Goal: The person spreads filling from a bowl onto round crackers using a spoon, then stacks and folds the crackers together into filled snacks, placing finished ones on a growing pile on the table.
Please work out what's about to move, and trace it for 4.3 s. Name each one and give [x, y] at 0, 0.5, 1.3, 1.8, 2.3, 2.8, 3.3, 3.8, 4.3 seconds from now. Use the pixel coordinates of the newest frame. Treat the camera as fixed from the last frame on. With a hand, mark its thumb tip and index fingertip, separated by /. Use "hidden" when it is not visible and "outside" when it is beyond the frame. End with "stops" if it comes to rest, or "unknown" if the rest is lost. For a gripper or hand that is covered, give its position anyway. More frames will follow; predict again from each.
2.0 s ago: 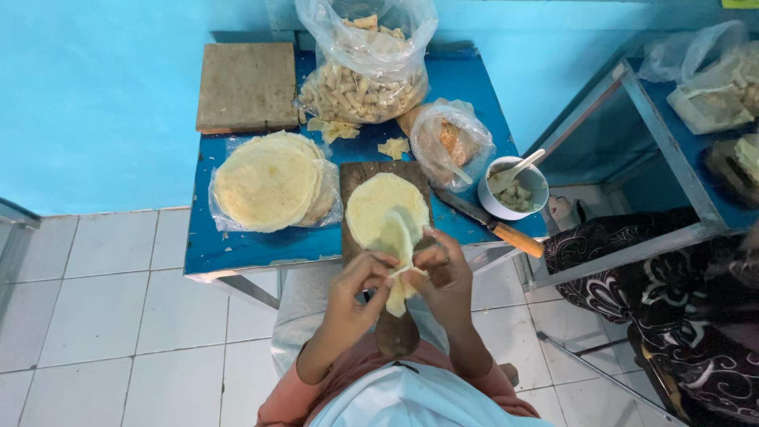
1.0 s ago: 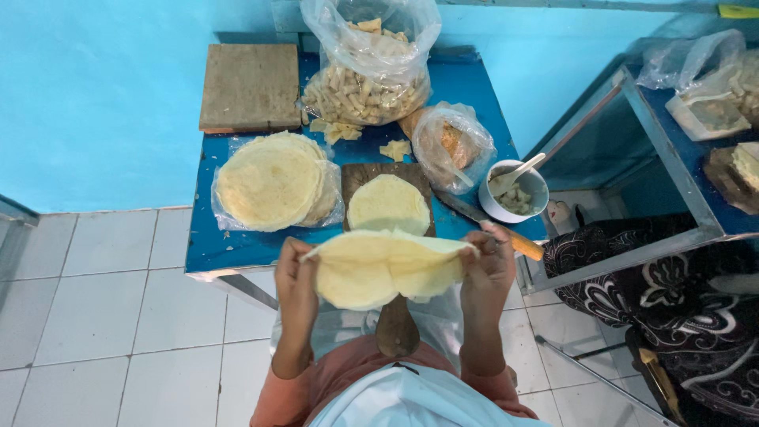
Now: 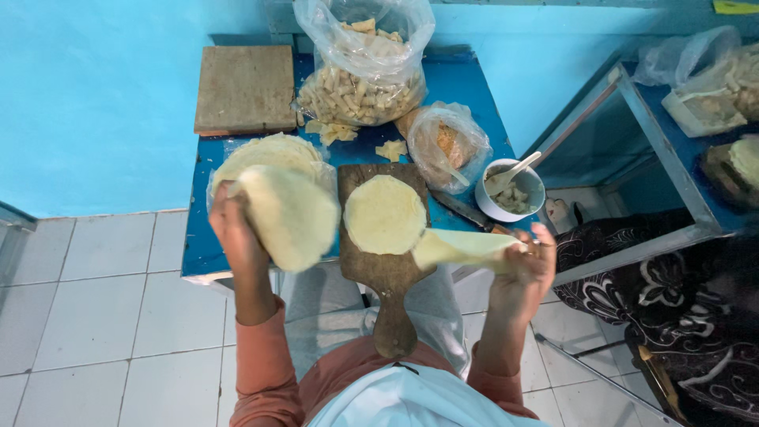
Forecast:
thin round pale yellow wrapper: [463, 249] [451, 265] [389, 259] [395, 268] [396, 268] [397, 266] stops
thin round pale yellow wrapper: [288, 216] [286, 181] [274, 182] stops
left hand: [244, 193]/[249, 187] [266, 173]/[236, 145] [378, 251]/[376, 254] [394, 268]/[393, 260] [395, 266]/[393, 263] [401, 273]/[397, 265] [397, 273]/[391, 268] [399, 276]/[390, 273] [394, 279]/[388, 273]
right hand: [514, 251]/[533, 228] [478, 253]/[502, 223] [415, 249]/[439, 217] [405, 281]/[426, 253] [408, 281]/[428, 250] [408, 278]/[429, 247] [409, 274]/[432, 242] [407, 276]/[430, 243] [403, 278]/[429, 242]

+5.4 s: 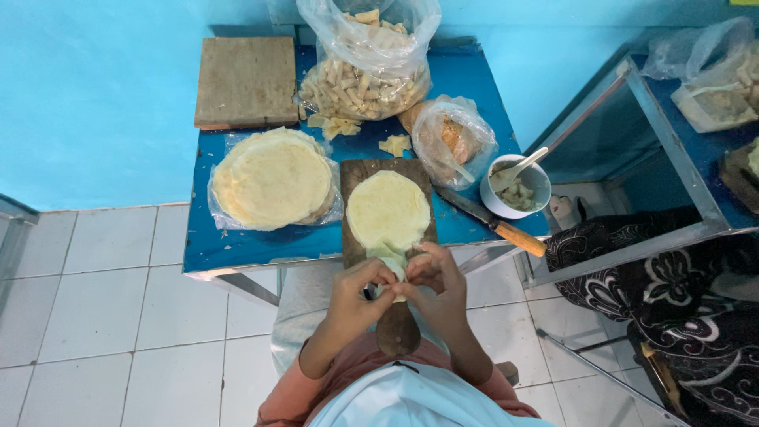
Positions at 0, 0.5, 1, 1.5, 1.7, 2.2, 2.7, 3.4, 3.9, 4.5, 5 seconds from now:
thin round pale yellow wrapper: [391, 264] [392, 272] [392, 283] [399, 283] [404, 275] [399, 291] [448, 266] [420, 273] [423, 268] [389, 211] [388, 212]
thin round pale yellow wrapper: hidden hidden hidden hidden [369, 277] [380, 290] [297, 241] [297, 183] stops
left hand: [395, 285]/[390, 280] [405, 295]/[386, 273] [374, 274]/[366, 275] [366, 278]/[360, 281] [359, 270]/[351, 256] [384, 269]/[382, 266] [263, 218]/[269, 223] [417, 264]/[416, 233] [411, 254]/[415, 225] [369, 219]/[377, 206] [376, 241]/[380, 228]
right hand: [395, 289]/[417, 248] [406, 278]/[416, 253] [408, 286]/[417, 242] [425, 265]/[440, 234] [429, 265]/[440, 233] [403, 274]/[422, 238] [478, 242]/[495, 218] [435, 249]/[443, 201] [435, 234]/[437, 192] [419, 210]/[420, 203] [422, 233]/[424, 222]

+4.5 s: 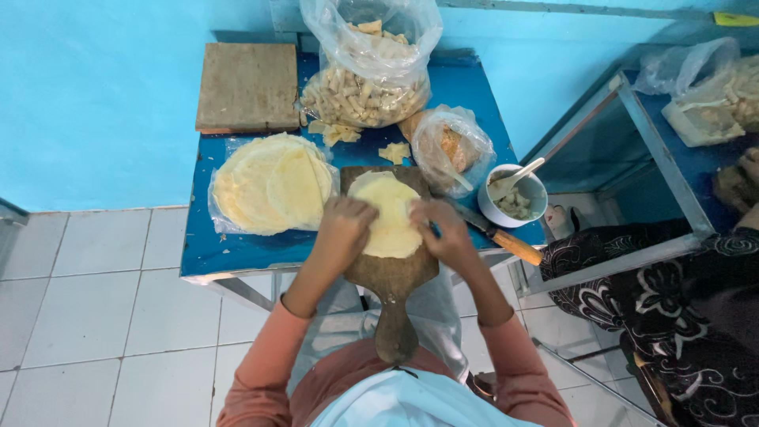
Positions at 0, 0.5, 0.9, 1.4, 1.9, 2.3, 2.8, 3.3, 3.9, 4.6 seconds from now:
thin round pale yellow wrapper: [296, 187] [296, 187] [296, 187] [296, 187] [296, 187] [296, 187] [321, 197] [388, 243] [388, 219] [385, 214]
left hand: [367, 225]/[376, 212] [373, 247]/[378, 235] [388, 249]/[387, 239] [368, 201]/[368, 190] [361, 192]/[365, 179] [328, 174]/[320, 160] [335, 185]/[329, 181] [387, 232]/[379, 220] [366, 195]/[369, 176] [311, 193]/[309, 183]
right hand: [417, 217]/[418, 210] [419, 240]/[422, 229] [420, 246]/[416, 230] [404, 201]/[404, 176] [403, 192]/[404, 163] [395, 235]/[391, 203] [391, 226]/[398, 190] [425, 242]/[427, 183] [410, 192]/[415, 157] [412, 199]/[421, 182]

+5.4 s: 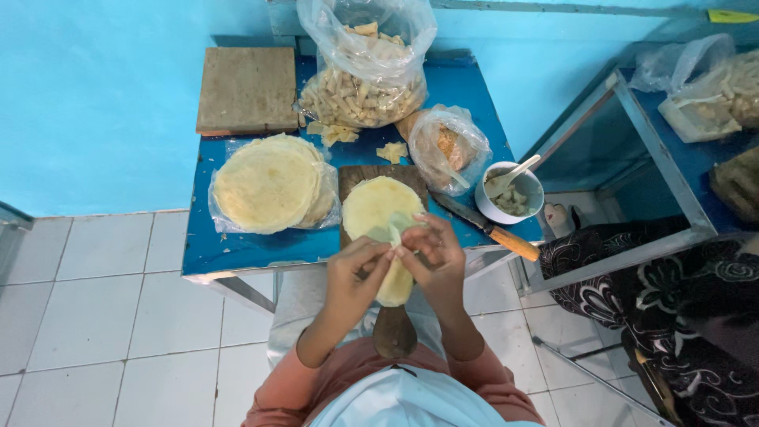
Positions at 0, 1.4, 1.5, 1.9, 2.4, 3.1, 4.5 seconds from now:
thin round pale yellow wrapper: hidden hidden hidden [399, 288] [365, 258] [330, 251] [386, 218]
thin round pale yellow wrapper: [395, 268] [417, 274] [418, 274] [410, 291] [444, 265] [491, 283] [443, 252]
left hand: [389, 255]/[391, 248] [389, 266]/[388, 249] [389, 266]/[391, 252] [410, 283]/[409, 273] [341, 252]/[335, 259] [316, 243]/[312, 245] [366, 194]/[362, 180]
right hand: [400, 250]/[420, 216] [433, 265]/[453, 231] [437, 265]/[458, 234] [425, 276]/[445, 248] [489, 262]/[503, 238] [544, 266]/[544, 239] [411, 199]/[416, 167]

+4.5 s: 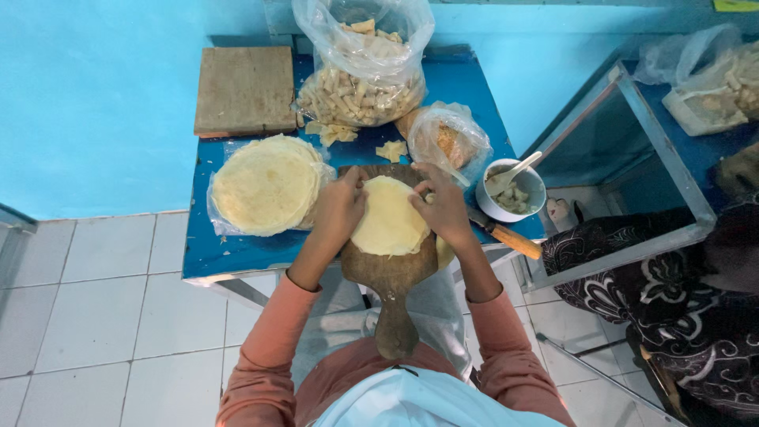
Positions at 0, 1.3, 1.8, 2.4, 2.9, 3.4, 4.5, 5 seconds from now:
thin round pale yellow wrapper: [445, 250] [426, 262] [411, 244] [389, 266] [393, 261] [393, 265] [385, 272] [388, 271]
left hand: [366, 193]/[362, 179] [402, 254]/[400, 245] [370, 229]/[360, 224] [384, 261]/[383, 260] [404, 278]/[388, 263] [401, 273]/[391, 266] [387, 282]/[379, 283] [384, 281]/[382, 268]
right hand: [411, 198]/[416, 165] [428, 255]/[457, 213] [440, 242]/[470, 213] [400, 281]/[423, 245] [414, 261]/[428, 229] [406, 268]/[424, 227] [401, 283]/[415, 250] [397, 280]/[411, 241]

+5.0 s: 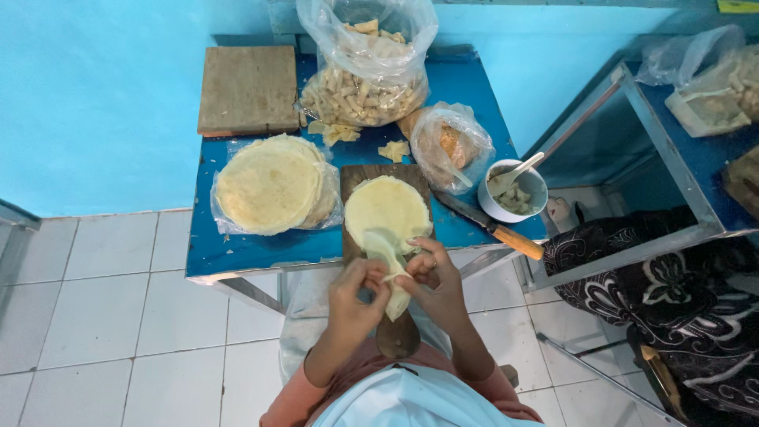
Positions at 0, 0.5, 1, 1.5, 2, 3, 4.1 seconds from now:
thin round pale yellow wrapper: [389, 270] [391, 286] [395, 301] [389, 308] [391, 301] [378, 297] [283, 205]
thin round pale yellow wrapper: [396, 275] [398, 289] [402, 300] [396, 308] [398, 300] [387, 295] [452, 269]
left hand: [386, 281]/[383, 268] [390, 279]/[381, 282] [379, 283]/[374, 271] [394, 284]/[385, 281] [386, 273]/[382, 274] [353, 258]/[351, 257] [288, 174]/[264, 171]
right hand: [398, 280]/[413, 240] [401, 283]/[413, 249] [396, 283]/[412, 240] [400, 286]/[417, 252] [390, 305]/[409, 245] [405, 283]/[417, 240] [482, 256]/[499, 220]

